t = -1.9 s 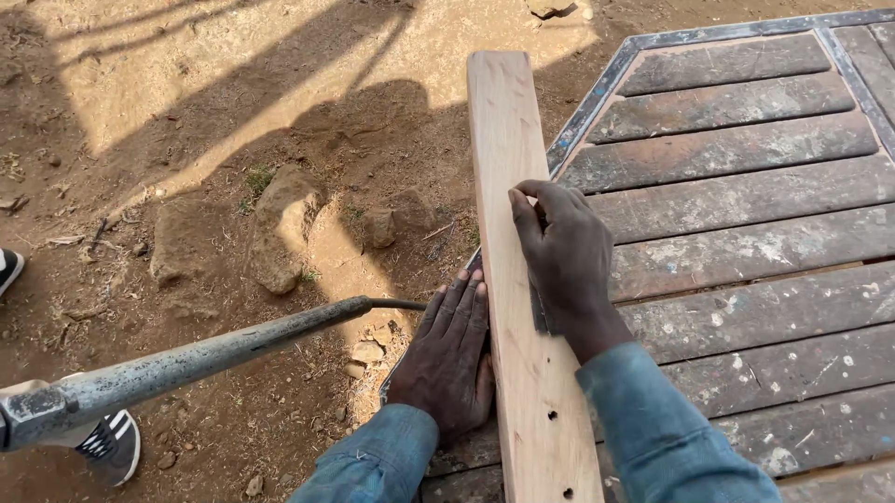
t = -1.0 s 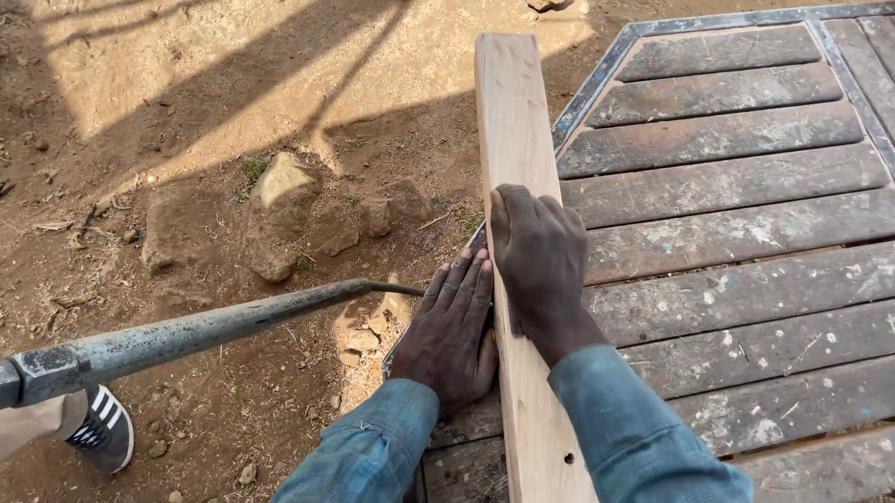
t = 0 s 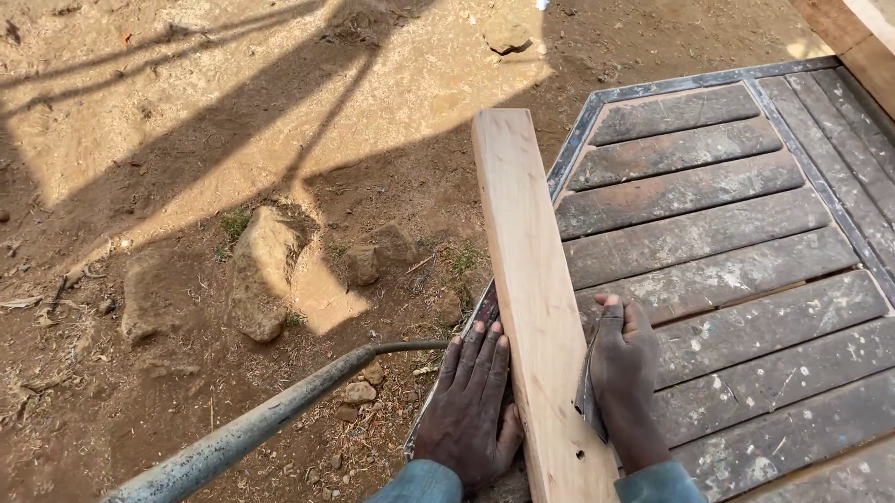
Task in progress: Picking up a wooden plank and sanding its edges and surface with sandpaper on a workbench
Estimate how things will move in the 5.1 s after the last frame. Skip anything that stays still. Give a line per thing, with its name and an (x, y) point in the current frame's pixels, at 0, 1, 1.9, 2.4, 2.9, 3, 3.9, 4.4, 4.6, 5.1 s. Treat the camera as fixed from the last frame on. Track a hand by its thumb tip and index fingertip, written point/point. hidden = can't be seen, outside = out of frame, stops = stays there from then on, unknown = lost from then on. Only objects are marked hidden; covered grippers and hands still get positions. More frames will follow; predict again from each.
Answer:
pale wooden plank: (541, 321) (520, 299) (505, 278) (505, 275) (504, 274) (503, 282) (507, 314) (505, 318) (506, 307) (496, 277)
folded dark sandpaper: (587, 384) (553, 380) hidden hidden hidden hidden (548, 384) (564, 418) (546, 352) (503, 200)
left hand: (518, 407)/(506, 340) (563, 324)/(581, 272) (522, 175)/(534, 140) (511, 131)/(511, 107) (545, 193)/(551, 154) (534, 149)/(522, 106) (511, 167)/(504, 129) (500, 167)/(492, 125) (489, 166)/(494, 122) (467, 148)/(471, 118)
right hand: (614, 300)/(595, 299) (583, 297)/(564, 302) (573, 309)/(556, 311) (573, 312)/(556, 312) (571, 310)/(552, 314) (569, 314)/(552, 314) (579, 294)/(571, 319) (524, 412)/(574, 377) (521, 396)/(563, 358) (496, 178)/(507, 168)

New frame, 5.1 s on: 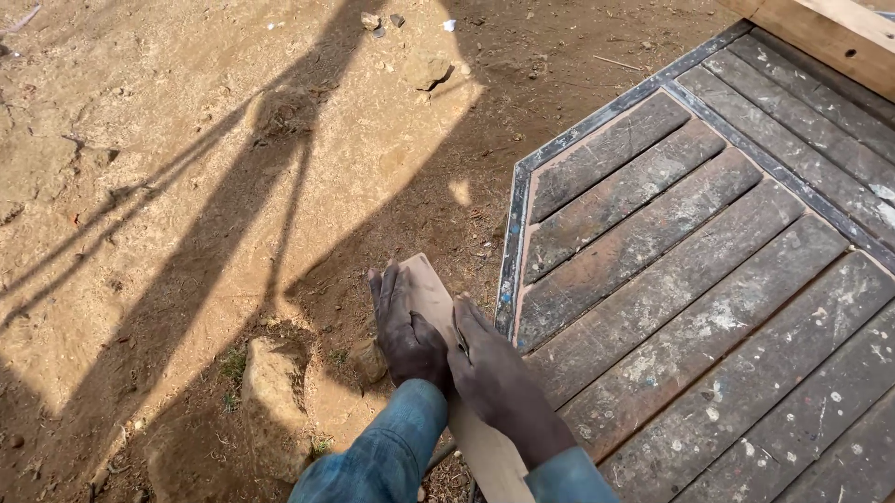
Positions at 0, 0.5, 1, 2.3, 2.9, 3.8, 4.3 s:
pale wooden plank: (482, 436) (472, 422) (471, 417) (481, 426) (480, 444) (484, 450) (498, 452)
folded dark sandpaper: (463, 344) (475, 417) (467, 343) (455, 327) (505, 444) (524, 467) outside
left hand: (408, 304)/(401, 270) (410, 308)/(405, 267) (401, 301)/(403, 268) (408, 302)/(400, 268) (436, 292)/(406, 263) (448, 296)/(424, 254) (447, 291)/(425, 252)
right hand: (446, 332)/(457, 300) (474, 425)/(454, 370) (459, 350)/(443, 305) (491, 373)/(438, 298) (499, 460)/(491, 405) (509, 481)/(516, 420) outside

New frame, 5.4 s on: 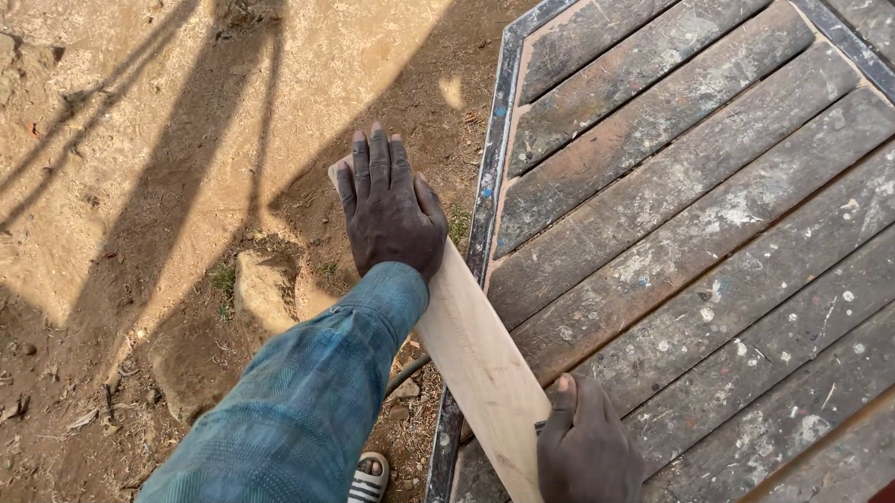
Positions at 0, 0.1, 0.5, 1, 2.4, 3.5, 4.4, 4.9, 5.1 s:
pale wooden plank: (487, 366) (475, 362) (483, 378) (471, 361) (473, 364) (471, 355) (480, 373) stops
folded dark sandpaper: (544, 433) (511, 387) (547, 429) (489, 337) (482, 330) (478, 385) (520, 491) (439, 390) outside
left hand: (420, 183)/(396, 137) (427, 179)/(417, 159) (472, 198)/(446, 224) (484, 201)/(454, 226) (480, 199)/(451, 228) (477, 202)/(454, 223) (473, 201)/(449, 220) stops
right hand: (562, 382)/(558, 400) (529, 340)/(530, 355) (570, 388)/(565, 412) (512, 295)/(509, 291) (500, 281)/(503, 265) (500, 340)/(513, 319) (548, 461)/(563, 441) (460, 347)/(471, 329) outside

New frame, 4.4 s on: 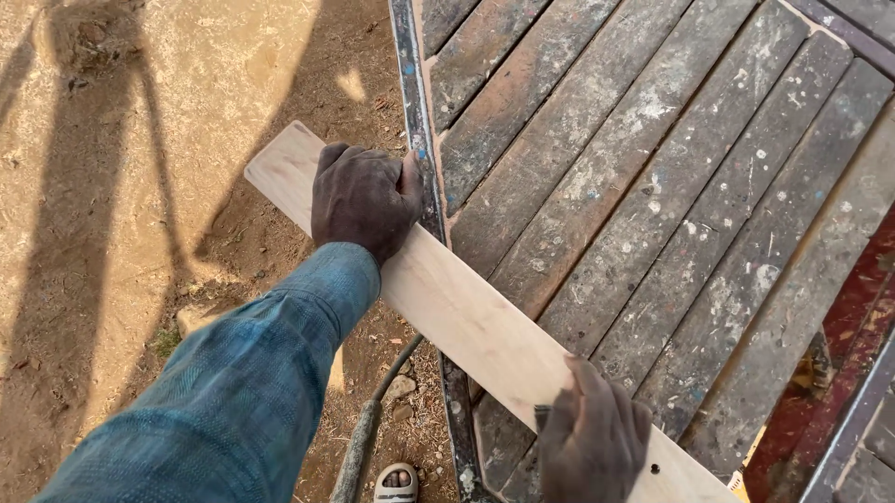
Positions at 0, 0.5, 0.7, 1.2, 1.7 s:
pale wooden plank: (475, 328) (482, 319) (476, 322) (479, 329) (502, 340)
folded dark sandpaper: (548, 422) (443, 352) (614, 452) (519, 385) (667, 437)
right hand: (565, 385)/(572, 362) (451, 304)/(454, 283) (642, 424)/(644, 397) (517, 337)/(521, 310) (698, 396)/(683, 372)

